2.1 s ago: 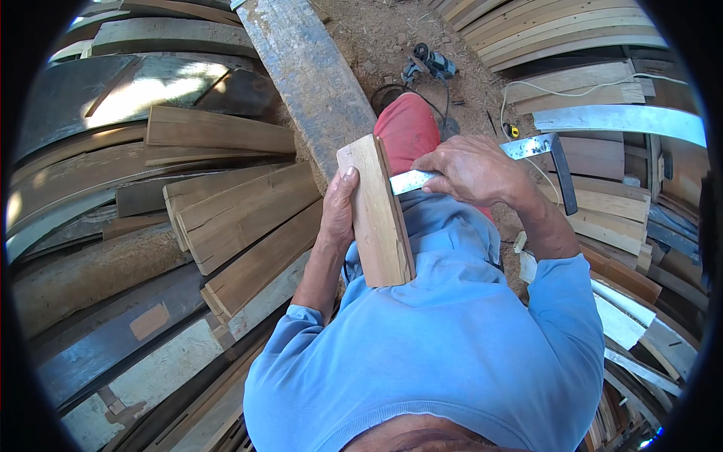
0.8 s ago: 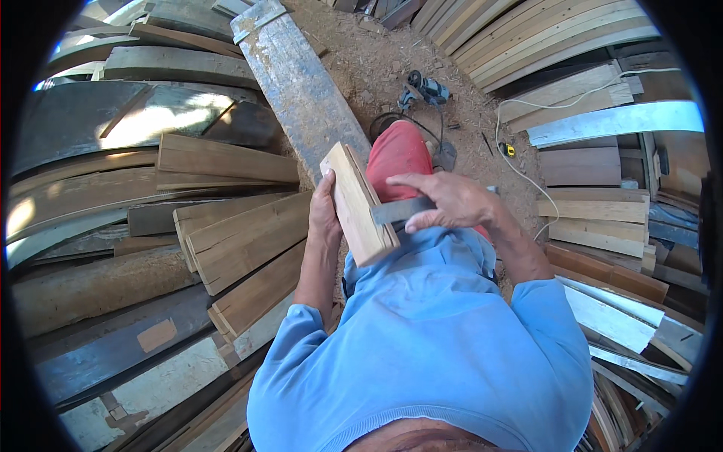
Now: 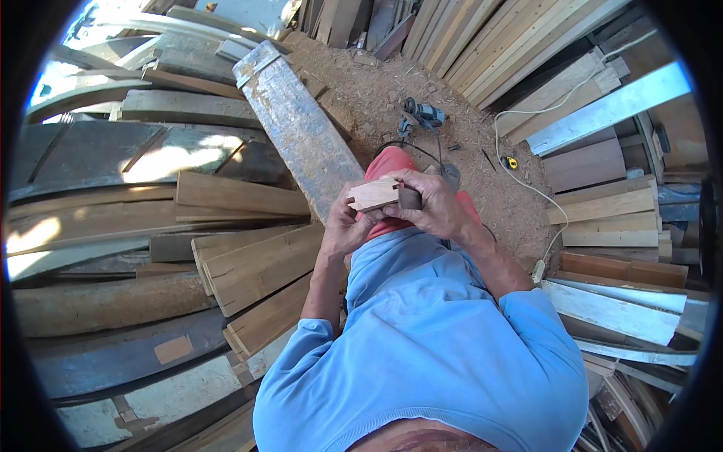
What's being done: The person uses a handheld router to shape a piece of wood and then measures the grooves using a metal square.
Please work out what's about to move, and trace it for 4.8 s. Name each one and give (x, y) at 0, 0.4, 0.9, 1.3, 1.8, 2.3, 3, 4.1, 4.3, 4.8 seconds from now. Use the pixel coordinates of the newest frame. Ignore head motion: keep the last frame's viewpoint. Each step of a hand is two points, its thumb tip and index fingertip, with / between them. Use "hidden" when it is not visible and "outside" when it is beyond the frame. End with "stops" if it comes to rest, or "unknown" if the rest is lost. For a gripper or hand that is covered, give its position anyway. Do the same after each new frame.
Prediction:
grooved wooden block: (373, 198) (382, 200) (385, 173) (353, 181) (354, 195) (350, 196) (354, 180) (385, 213) (393, 211) (386, 198)
metal try square with black handle: (410, 199) (441, 196) (451, 168) (449, 171) (433, 182) (379, 189) (393, 162) (447, 185) (433, 185) (432, 187)
left hand: (384, 217)/(373, 185) (388, 216)/(382, 188) (385, 188)/(379, 170) (334, 171)/(349, 166) (338, 189)/(352, 185) (334, 188)/(349, 186) (365, 190)/(355, 170) (386, 226)/(371, 192) (383, 222)/(359, 193) (398, 203)/(378, 183)
right hand: (390, 212)/(388, 178) (418, 203)/(431, 166) (440, 177)/(456, 151) (437, 181)/(448, 156) (421, 186)/(429, 166) (372, 201)/(362, 165) (378, 177)/(387, 145) (449, 198)/(440, 153) (443, 202)/(429, 163) (425, 199)/(420, 167)

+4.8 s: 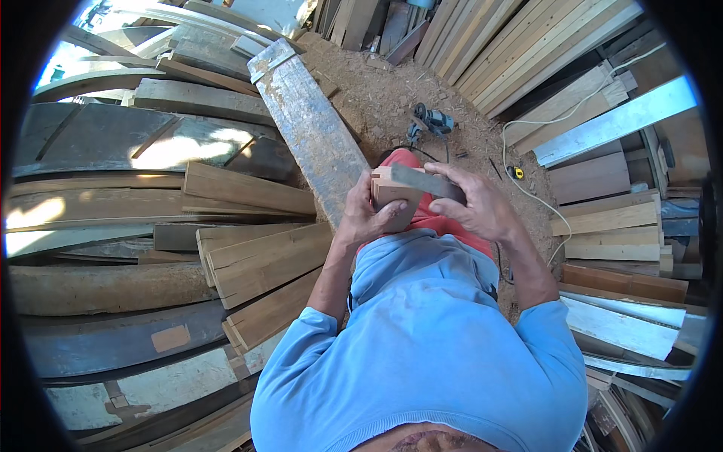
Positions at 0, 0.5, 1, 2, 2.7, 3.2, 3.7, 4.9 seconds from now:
grooved wooden block: (394, 197) (412, 196) (405, 189) (389, 195) (399, 196) (402, 197) (402, 200) (393, 200)
metal try square with black handle: (441, 186) (447, 184) (458, 173) (483, 177) (493, 204) (494, 204) (494, 208) (485, 208)
left hand: (406, 202)/(387, 182) (411, 203)/(414, 162) (412, 185)/(395, 144) (422, 218)/(368, 171) (430, 221)/(379, 168) (433, 221)/(380, 169) (435, 224)/(382, 172) (427, 224)/(372, 173)
right hand: (433, 198)/(430, 167) (431, 190)/(433, 163) (451, 180)/(439, 180) (499, 185)/(495, 194) (507, 202)/(521, 213) (507, 203)/(523, 214) (508, 207)/(526, 220) (499, 205)/(519, 219)

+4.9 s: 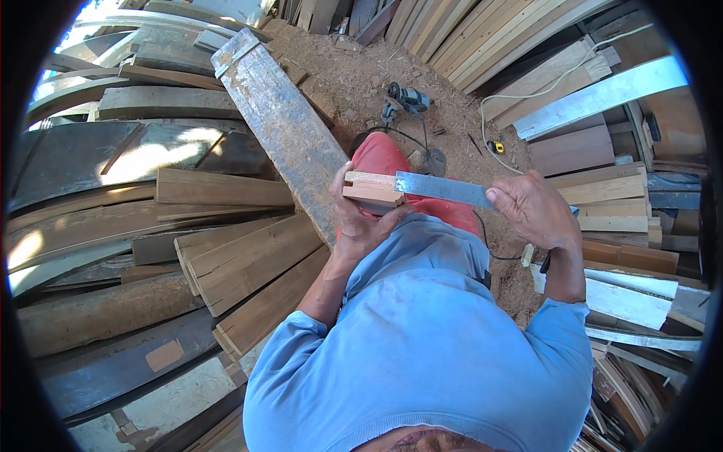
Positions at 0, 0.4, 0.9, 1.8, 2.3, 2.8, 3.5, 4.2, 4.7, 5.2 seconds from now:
grooved wooden block: (372, 191) (386, 197) (366, 183) (363, 201) (362, 211) (361, 209) (357, 203) stops
metal try square with black handle: (472, 194) (480, 184) (468, 176) (477, 185) (459, 202) (456, 205) (453, 199) stops
left hand: (411, 213)/(347, 164) (414, 214)/(363, 166) (388, 197)/(333, 150) (353, 219)/(369, 188) (368, 220)/(371, 201) (359, 221)/(370, 199) (356, 214)/(362, 191) (353, 216)/(361, 189) stops
right hand: (488, 192)/(509, 204) (497, 184)/(515, 197) (486, 178)/(501, 194) (491, 183)/(506, 197) (473, 198)/(492, 205) (468, 201)/(491, 208) (467, 195)/(489, 205) (465, 193)/(488, 202) (464, 193)/(481, 203) (464, 192)/(482, 202)

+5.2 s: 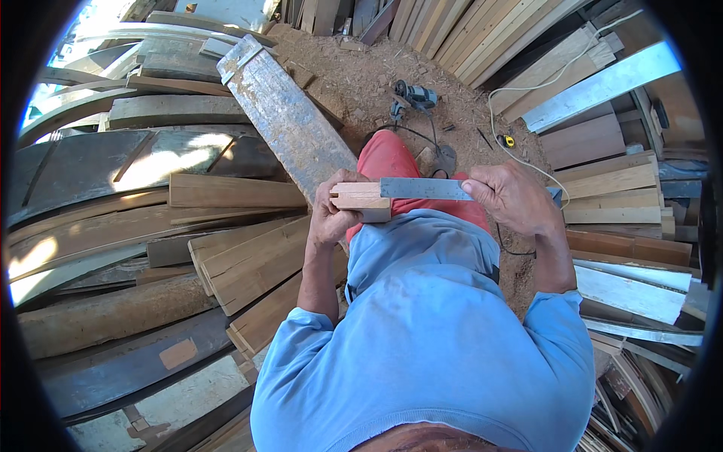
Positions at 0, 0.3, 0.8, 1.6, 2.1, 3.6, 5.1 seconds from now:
grooved wooden block: (360, 199) (361, 198) (360, 199) (358, 202) (332, 228) (330, 230) (320, 220)
metal try square with black handle: (454, 190) (454, 189) (452, 189) (450, 189) (416, 191) (400, 188) (389, 178)
left hand: (359, 216)/(366, 187) (356, 217)/(365, 187) (354, 217)/(363, 187) (361, 219)/(363, 188) (352, 245)/(339, 211) (350, 247)/(336, 210) (339, 237)/(326, 201)
right hand: (466, 185)/(485, 195) (466, 184)/(487, 193) (463, 184)/(481, 194) (462, 184)/(483, 192) (425, 180)/(453, 184) (402, 176)/(440, 174) (393, 167)/(424, 171)

